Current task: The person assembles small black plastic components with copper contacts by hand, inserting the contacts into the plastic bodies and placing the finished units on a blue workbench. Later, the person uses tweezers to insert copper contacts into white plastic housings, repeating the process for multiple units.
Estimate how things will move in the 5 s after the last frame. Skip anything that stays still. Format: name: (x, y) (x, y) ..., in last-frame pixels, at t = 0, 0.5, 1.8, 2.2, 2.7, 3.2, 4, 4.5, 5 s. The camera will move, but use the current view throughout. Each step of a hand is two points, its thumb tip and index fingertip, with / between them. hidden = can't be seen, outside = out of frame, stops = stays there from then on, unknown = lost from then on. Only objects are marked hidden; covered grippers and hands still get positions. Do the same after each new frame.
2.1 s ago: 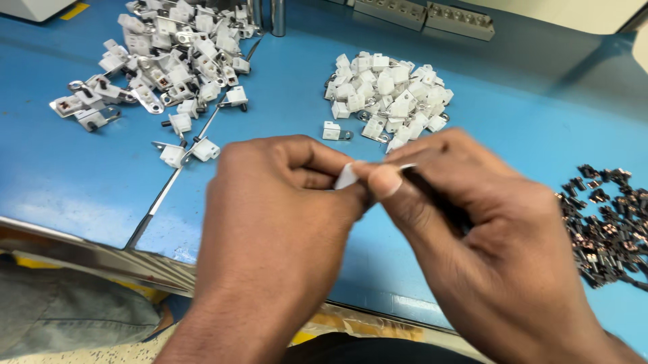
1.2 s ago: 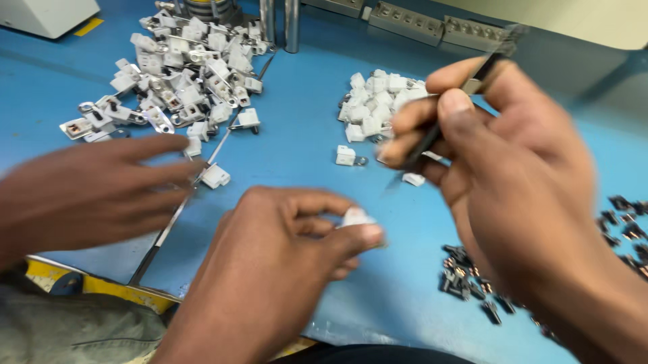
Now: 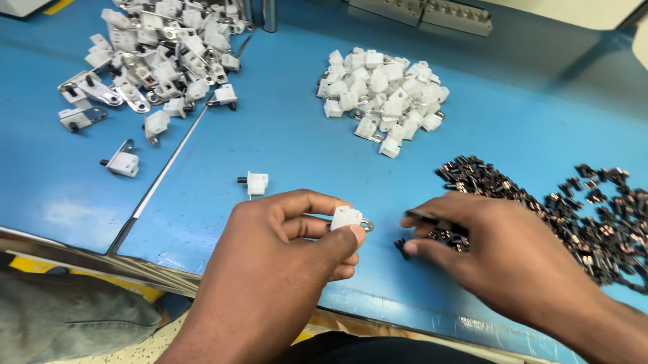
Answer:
black metal tweezers: (435, 221) (470, 146) (390, 114) (400, 152) (505, 258) (537, 176) (468, 96) (439, 101) (429, 132)
white housing with metal tab: (346, 218) (363, 194) (279, 203) (268, 195) (252, 184) stops
white housing with metal tab: (367, 128) (367, 128) (369, 130) (348, 183) (350, 224) (391, 212) (359, 189) (354, 185) (185, 165)
small black insert with copper contact: (403, 247) (374, 178) (284, 222) (265, 209) (241, 193) stops
small black insert with copper contact: hidden hidden hidden hidden hidden (450, 208) (359, 183) (256, 165) (178, 152)
left hand: (360, 233)/(351, 225) (373, 210)/(363, 215) (286, 213)/(267, 218) (352, 198)/(329, 180) (364, 239)/(346, 229) (410, 229)/(393, 225) (375, 207)/(364, 207) (371, 200)/(364, 211) (311, 198)/(297, 158)
right hand: (416, 252)/(415, 230) (409, 177)/(407, 160) (382, 131)/(384, 119) (379, 193)/(386, 177) (467, 277)/(478, 266) (449, 211)/(453, 205) (484, 72)/(458, 75) (414, 105)/(403, 98) (397, 159)/(400, 152)

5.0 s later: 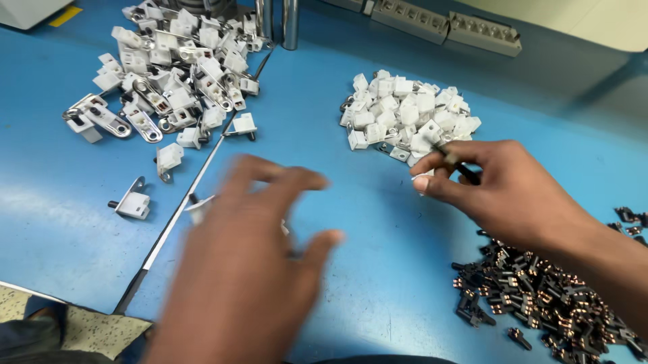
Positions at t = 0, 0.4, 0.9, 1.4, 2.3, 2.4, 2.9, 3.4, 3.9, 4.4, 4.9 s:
black metal tweezers: (458, 165) (529, 247) (548, 310) (577, 289) (575, 165) (569, 161) (467, 159) (463, 234) (467, 286) (456, 290) (488, 301)
white housing with metal tab: (200, 210) (173, 215) stops
white housing with metal tab: (422, 180) (388, 267) (411, 290) (429, 304) (435, 270) (435, 264) (259, 204) (249, 185) stops
white housing with metal tab: hidden (428, 173) (428, 173) (428, 173) (428, 173) (428, 173) (428, 173) (397, 257) (386, 307) (400, 303) (357, 287)
small black insert with copper contact: (193, 199) (166, 201) stops
small black insert with copper contact: hidden hidden hidden (457, 277) (445, 262) (447, 255) (376, 230) (317, 208) (266, 189) stops
left hand: (335, 244)/(318, 195) (402, 284)/(393, 268) (438, 312)/(428, 300) (465, 328)/(428, 311) (462, 298)/(424, 277) (454, 295)/(418, 275) (278, 228)/(266, 192) (397, 284)/(387, 242) (413, 331)/(400, 304) (437, 317)/(413, 294) (384, 307)/(365, 291)
right hand: (423, 192)/(424, 183) (482, 275)/(479, 272) (503, 315)/(507, 298) (482, 288)/(476, 258) (610, 143)/(583, 135) (581, 144)/(561, 135) (445, 169)/(460, 168) (427, 258)/(430, 239) (459, 316)/(468, 292) (452, 312)/(458, 292) (459, 312)/(476, 286)

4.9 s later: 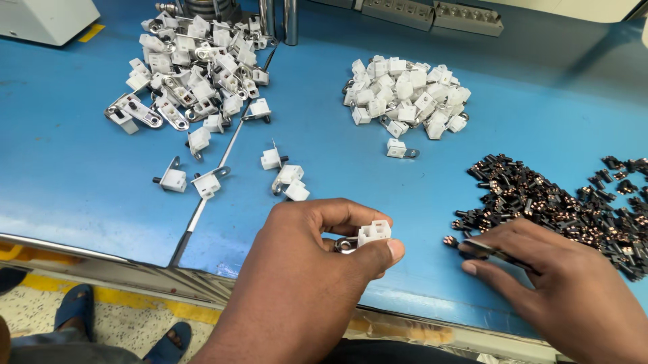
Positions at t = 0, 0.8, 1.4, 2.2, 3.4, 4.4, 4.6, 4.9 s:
black metal tweezers: (494, 254) (531, 194) (485, 146) (504, 102) (454, 234) (449, 202) (496, 126) (507, 90)
white housing with metal tab: (374, 234) (413, 235) (393, 206) (422, 201) (255, 150) stops
white housing with metal tab: (396, 149) (396, 149) (396, 149) hidden (396, 217) (378, 187) (384, 183) (403, 187)
small black insert with copper contact: (453, 243) (465, 214) (406, 199) hidden (254, 138) stops
small black insert with copper contact: hidden hidden hidden hidden (438, 240) (400, 193) (389, 179) (412, 180)
left hand: (399, 246)/(381, 242) (433, 250)/(417, 241) (419, 224)/(401, 219) (450, 210)/(438, 189) (419, 215)/(410, 220) (395, 196)/(368, 147) (404, 197)/(376, 150) (428, 205)/(389, 156)
right hand: (468, 266)/(482, 243) (491, 224)/(485, 209) (442, 208)/(446, 189) (458, 103)/(456, 90) (451, 256)/(446, 237) (405, 203)/(408, 178) (489, 103)/(460, 104) (508, 68)/(488, 59)

